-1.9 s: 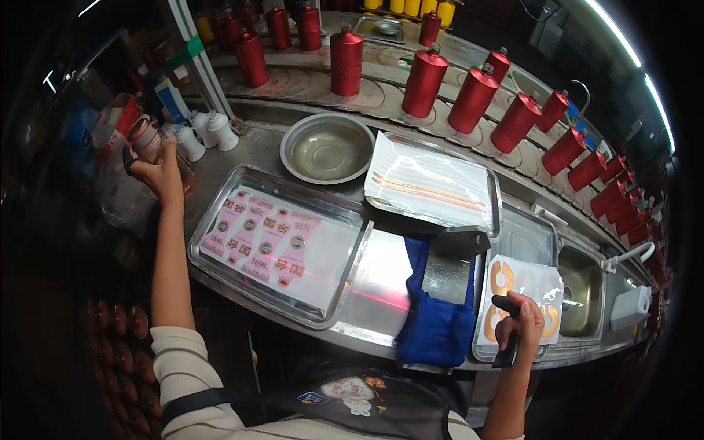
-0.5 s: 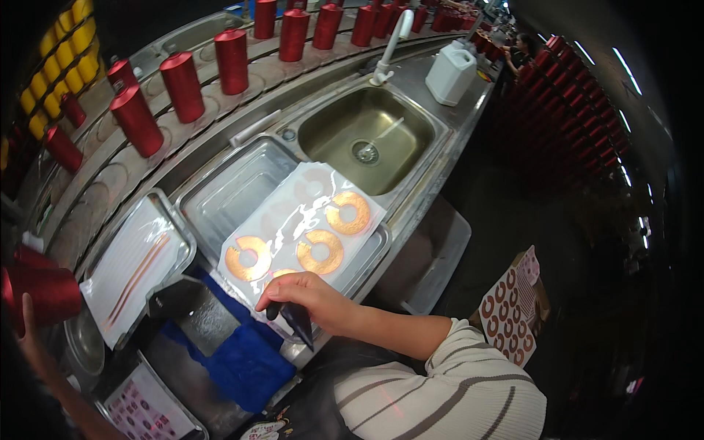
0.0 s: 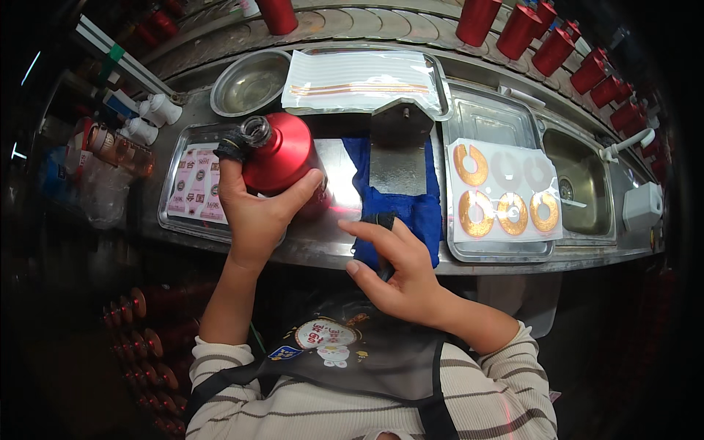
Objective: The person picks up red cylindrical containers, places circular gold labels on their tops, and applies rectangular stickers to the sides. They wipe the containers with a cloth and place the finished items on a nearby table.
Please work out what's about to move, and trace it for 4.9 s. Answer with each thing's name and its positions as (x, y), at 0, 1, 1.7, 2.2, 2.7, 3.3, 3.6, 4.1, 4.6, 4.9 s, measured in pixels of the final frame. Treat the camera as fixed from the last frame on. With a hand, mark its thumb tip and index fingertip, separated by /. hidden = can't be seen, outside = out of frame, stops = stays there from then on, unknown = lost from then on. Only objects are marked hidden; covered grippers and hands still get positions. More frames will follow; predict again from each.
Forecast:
red cylindrical bottle: (282, 163) (324, 173) (320, 179) stops
gold ring label: (471, 164) (471, 164) (471, 164) (490, 143) (457, 167) (312, 190) (312, 164) (298, 173) (287, 173) (294, 171)
dark plastic scraper: (385, 264) hidden (523, 193) (523, 169) (511, 214) (451, 203) (410, 196) hidden hidden hidden
left hand: (315, 174)/(266, 132) (335, 223)/(292, 134) (336, 229)/(288, 155) (354, 224)/(299, 139) (330, 231)/(275, 173) (293, 200)/(265, 179) (282, 168)/(261, 145) (322, 198)/(304, 152) (321, 194)/(303, 150) (316, 188)/(302, 150)
right hand: (357, 265)/(350, 222) (346, 222)/(338, 144) (499, 174)/(511, 153) (503, 144)/(506, 142) (491, 164)/(486, 153) (379, 183)/(381, 134) (389, 132)/(383, 99) (350, 182)/(371, 105) (356, 174)/(375, 107) (357, 174)/(371, 110)

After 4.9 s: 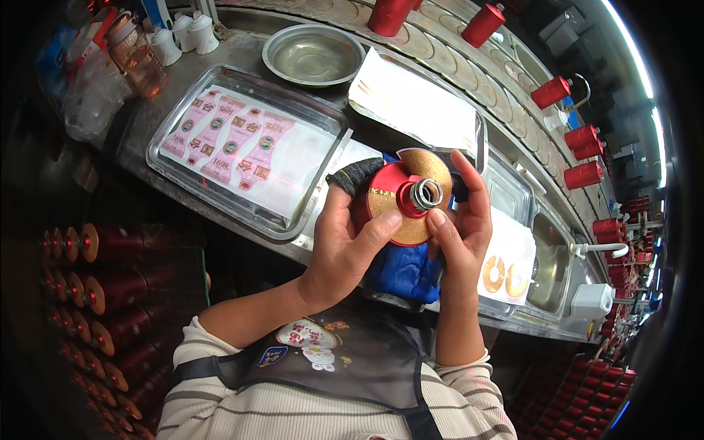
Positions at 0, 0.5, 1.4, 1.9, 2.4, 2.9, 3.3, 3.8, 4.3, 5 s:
red cylindrical bottle: (396, 205) (397, 206) (396, 206) (395, 203) (369, 191) (364, 188) (348, 177) (374, 186) (365, 181) (394, 206)
gold ring label: (410, 200) (420, 202) (419, 202) (417, 203) (367, 177) (357, 167) (345, 164) (370, 165) (363, 163) (418, 213)
left hand: (396, 214)/(383, 164) (390, 222)/(378, 164) (398, 226)/(380, 166) (394, 221)/(378, 165) (335, 187)/(334, 154) (315, 197)/(315, 151) (282, 172)/(288, 149) (337, 218)/(331, 163) (341, 216)/(329, 167) (392, 249)/(394, 165)
right hand: (429, 213)/(453, 157) (426, 214)/(452, 156) (421, 216)/(447, 158) (419, 213)/(441, 157) (392, 203)/(425, 150) (381, 208)/(422, 147) (384, 209)/(425, 149) (386, 201)/(423, 147) (402, 180)/(417, 141) (425, 210)/(454, 156)

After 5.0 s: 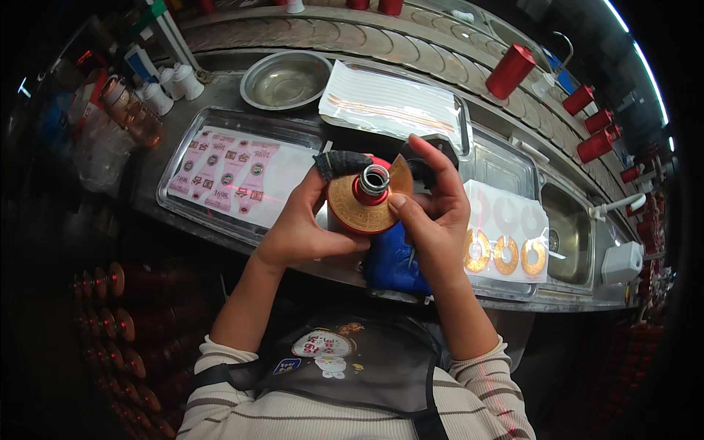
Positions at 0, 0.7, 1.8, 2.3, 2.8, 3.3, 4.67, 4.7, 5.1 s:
left hand: (373, 245)/(358, 163) (366, 211)/(362, 156) (356, 210)/(354, 159) (359, 208)/(357, 159) (357, 207)/(355, 159) (354, 205)/(353, 159) (357, 208)/(354, 161) (357, 208)/(354, 161) (359, 202)/(355, 158)
right hand: (394, 199)/(413, 140) (385, 202)/(407, 146) (383, 196)/(389, 166) (378, 205)/(385, 174) (382, 193)/(384, 172) (378, 202)/(386, 174) (375, 204)/(385, 176) (376, 204)/(385, 175) (434, 156)/(413, 159)

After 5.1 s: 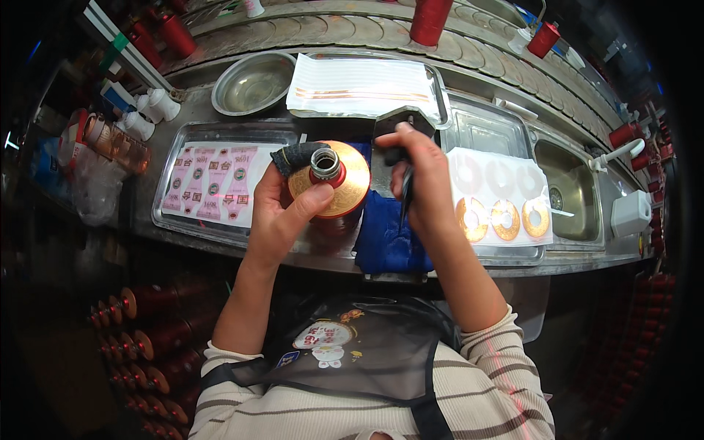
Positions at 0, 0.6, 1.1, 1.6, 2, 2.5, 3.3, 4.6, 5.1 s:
red cylindrical bottle: (331, 191) (334, 187) (332, 186) (341, 174) (343, 169) (340, 174) (354, 170) stops
gold ring label: (329, 179) (337, 179) (341, 177) (348, 160) (349, 157) (353, 161) (361, 161) (357, 161) (352, 161)
dark plastic scraper: (406, 198) (400, 147) (376, 198) (359, 189) (337, 204) (386, 184) (372, 192) (380, 190) (353, 207)
left hand: (328, 190)/(320, 147) (344, 212)/(331, 152) (352, 220)/(331, 150) (375, 199)/(322, 145) (377, 190)/(320, 148) (356, 220)/(304, 129) (381, 213)/(319, 144) (374, 210)/(332, 139) (375, 201)/(327, 158)
right hand: (406, 131)/(386, 138) (390, 136)/(398, 121) (382, 210)/(363, 196) (367, 202)/(347, 192) (343, 204)/(333, 196) (378, 197)/(382, 183) (365, 201)/(363, 188) (368, 195)/(368, 183) (356, 218)/(347, 208)

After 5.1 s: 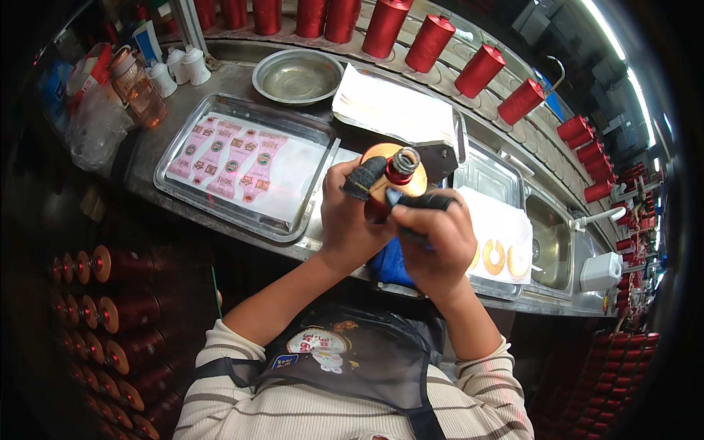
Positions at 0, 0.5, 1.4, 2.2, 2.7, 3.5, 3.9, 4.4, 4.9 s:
red cylindrical bottle: (391, 181) (392, 184) (391, 191) (373, 190) (369, 188) (369, 190) (369, 188) (379, 185) (381, 184)
gold ring label: (394, 174) (396, 177) (399, 185) (378, 181) (374, 180) (373, 180) (373, 180) (383, 177) (384, 179)
dark plastic scraper: (405, 212) (446, 217) (443, 238) (407, 260) (405, 260) (402, 263) (400, 261) (405, 252) (408, 254)
left hand: (402, 215)/(375, 165) (408, 219)/(373, 165) (384, 230)/(387, 152) (386, 224)/(363, 158) (379, 220)/(352, 158) (381, 224)/(350, 159) (382, 223)/(350, 158) (389, 223)/(397, 196) (387, 216)/(402, 193)
right hand: (400, 223)/(405, 212) (425, 217)/(439, 201) (439, 209)/(437, 205) (396, 216)/(412, 188) (395, 217)/(411, 189) (394, 220)/(409, 188) (393, 216)/(410, 186) (403, 210)/(412, 185) (405, 209)/(412, 186)

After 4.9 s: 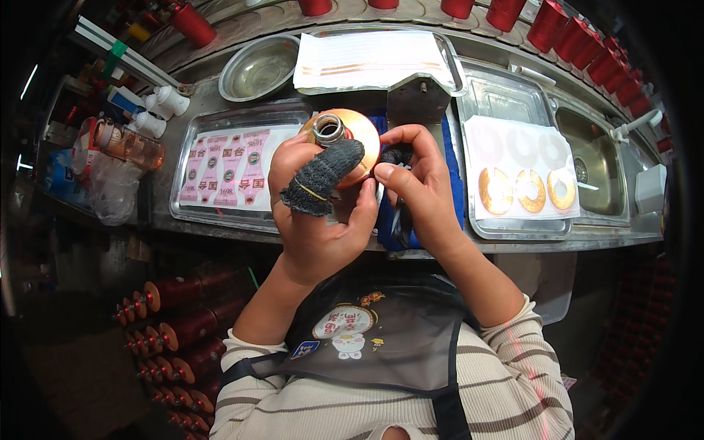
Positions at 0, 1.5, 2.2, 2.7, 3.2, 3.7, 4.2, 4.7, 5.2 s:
dark plastic scraper: (398, 220) (398, 219) (379, 244) (383, 248) (387, 254) (391, 217) (421, 225) (396, 226) (386, 222)
left hand: (361, 184)/(353, 158) (339, 185)/(300, 162) (323, 199)/(288, 156) (324, 203)/(295, 164) (318, 195)/(285, 157) (319, 196)/(286, 155) (331, 193)/(327, 165) (333, 197)/(320, 163) (350, 153)/(316, 118)
right hand: (377, 171)/(384, 139) (374, 164)/(383, 137) (366, 193)/(348, 158) (352, 227)/(326, 191) (374, 193)/(375, 181) (357, 203)/(359, 197) (418, 156)/(411, 155) (368, 167)/(389, 145) (368, 164)/(383, 134)

